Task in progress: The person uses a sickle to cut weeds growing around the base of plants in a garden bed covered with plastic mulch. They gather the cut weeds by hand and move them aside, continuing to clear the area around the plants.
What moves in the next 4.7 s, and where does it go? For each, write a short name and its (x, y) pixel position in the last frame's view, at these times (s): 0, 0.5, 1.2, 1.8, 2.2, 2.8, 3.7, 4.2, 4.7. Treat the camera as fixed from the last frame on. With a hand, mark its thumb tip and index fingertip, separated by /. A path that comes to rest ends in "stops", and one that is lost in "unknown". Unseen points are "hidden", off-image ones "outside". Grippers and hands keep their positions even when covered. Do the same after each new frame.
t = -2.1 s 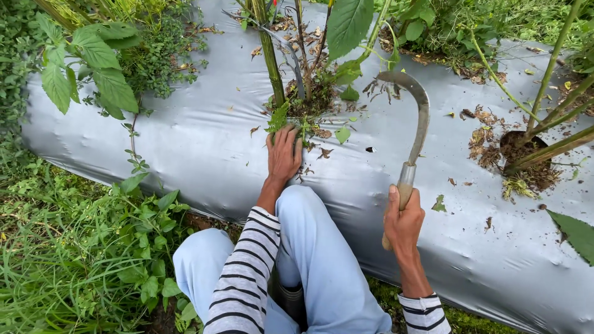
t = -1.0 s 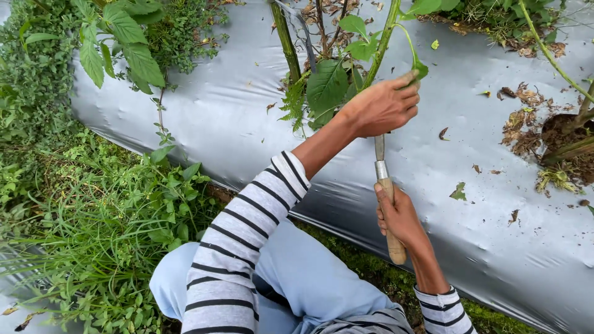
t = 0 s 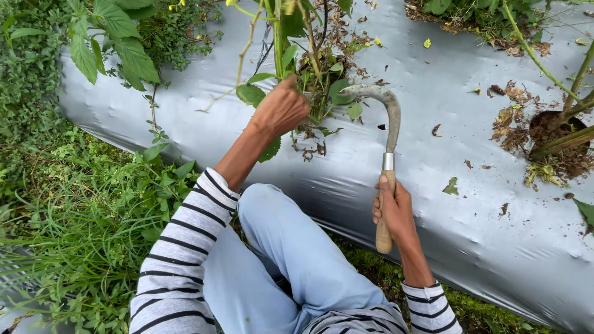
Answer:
sickle with wooden handle: (389, 156) (365, 98) (358, 101) (354, 106) (359, 116) (360, 95) (354, 108) (348, 112) (357, 116)
tall leafy weed with thick green stem: (279, 42) (258, 47) (244, 55) (237, 56) (231, 44) (236, 48) (230, 52) (225, 38) (238, 47)
left hand: (300, 106)/(287, 114) (312, 132)/(300, 95) (288, 107)/(278, 81) (262, 96)/(265, 77) (255, 90)/(257, 67) (249, 94)/(258, 67) (233, 83)/(246, 55) (238, 80)/(244, 57) (258, 89)/(257, 67)
right hand: (384, 178)/(375, 190) (360, 112)/(355, 126) (353, 113)/(355, 130) (346, 119)/(351, 138) (353, 133)/(361, 149) (356, 108)/(362, 126) (351, 127)/(362, 143) (345, 131)/(356, 146) (349, 136)/(357, 151)

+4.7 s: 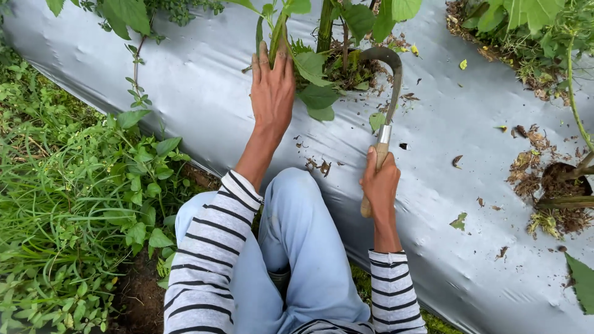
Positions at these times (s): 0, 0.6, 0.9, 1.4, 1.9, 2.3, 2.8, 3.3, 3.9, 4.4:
sickle with wooden handle: (385, 130) (390, 130) (392, 129) (387, 137) (387, 135) (389, 134) (390, 134) (392, 134) (389, 140) (392, 155)
tall leafy weed with thick green stem: (280, 22) (325, 25) (325, 25) (295, 17) (318, 20) (395, 34) (307, 19) (284, 21) (229, 46) (255, 51)
left hand: (281, 74)/(286, 48) (359, 91)/(356, 78) (361, 91)/(342, 93) (357, 90)/(341, 92) (351, 82)/(343, 86) (373, 89)/(368, 90) (353, 99)/(343, 98) (341, 113)/(331, 110) (272, 153)/(252, 133) (229, 156)/(221, 148)
right hand: (371, 150)/(375, 167) (381, 147)/(373, 164) (383, 146)/(373, 162) (377, 154)/(370, 172) (377, 152)/(369, 168) (379, 151)/(372, 167) (379, 152)/(372, 168) (380, 151)/(372, 166) (377, 157)/(371, 172) (371, 175)/(369, 191)

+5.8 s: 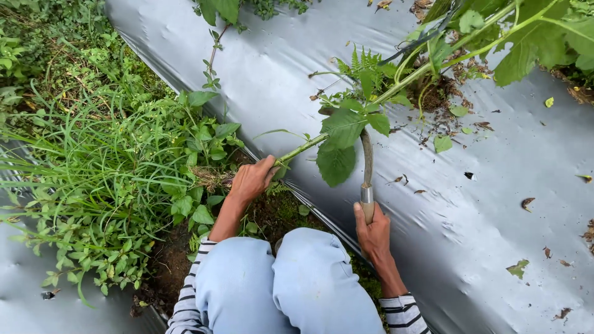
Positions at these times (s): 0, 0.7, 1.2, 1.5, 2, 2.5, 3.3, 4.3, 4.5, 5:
sickle with wooden handle: (368, 184) (308, 170) (295, 172) (301, 176) (244, 187) (238, 210) (263, 206) (255, 193) (240, 208) (211, 216)
tall leafy weed with thick green stem: (399, 85) (334, 99) (310, 103) (317, 106) (307, 132) (258, 151) (292, 156) (308, 171) (265, 156) (196, 156)
left hand: (277, 170)/(272, 166) (222, 172)/(212, 172) (209, 163)/(200, 167) (216, 166)/(209, 169) (174, 224)/(165, 231) (159, 223)/(159, 233) (201, 240)/(202, 245) (231, 219)/(229, 220) (176, 246)/(173, 245) (143, 257)/(144, 261)
right hand: (357, 205)/(361, 222) (303, 190)/(308, 205) (287, 181)/(291, 194) (292, 185)/(294, 195) (266, 215)/(276, 222) (255, 224)/(250, 218) (272, 225)/(281, 231) (260, 213)/(268, 217) (247, 223)/(259, 226) (225, 226)/(234, 224)

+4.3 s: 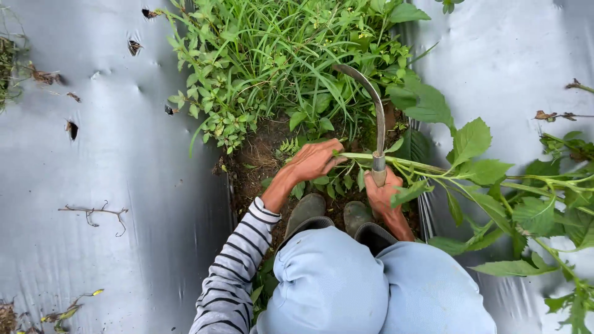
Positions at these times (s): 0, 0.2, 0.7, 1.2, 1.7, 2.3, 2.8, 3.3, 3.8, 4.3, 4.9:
sickle with wooden handle: (380, 150) (358, 156) (325, 141) (346, 163) (375, 153) (356, 139) (317, 136) (338, 159) (390, 130) (378, 161) (420, 141)
tall leafy weed with thick green stem: (464, 178) (426, 125) (363, 74) (392, 96) (408, 97) (354, 89) (303, 94) (315, 113) (325, 135) (340, 148) (319, 150)
left hand: (344, 160)/(338, 158) (278, 144)/(275, 140) (249, 134)/(247, 137) (256, 135)/(254, 139) (304, 121)/(303, 103) (272, 110)/(258, 105) (241, 130)/(231, 129) (239, 153)/(231, 152) (297, 175)/(296, 176) (326, 191)/(314, 141) (279, 179)/(288, 154)
right hand: (369, 172)/(373, 182) (354, 175)/(362, 186) (330, 159)/(340, 164) (348, 185)/(351, 187) (369, 189)/(374, 181) (347, 161)/(355, 169) (326, 153)/(337, 158) (338, 167)/(347, 173) (371, 149)/(368, 164) (381, 185)/(392, 197) (402, 163)/(404, 175)

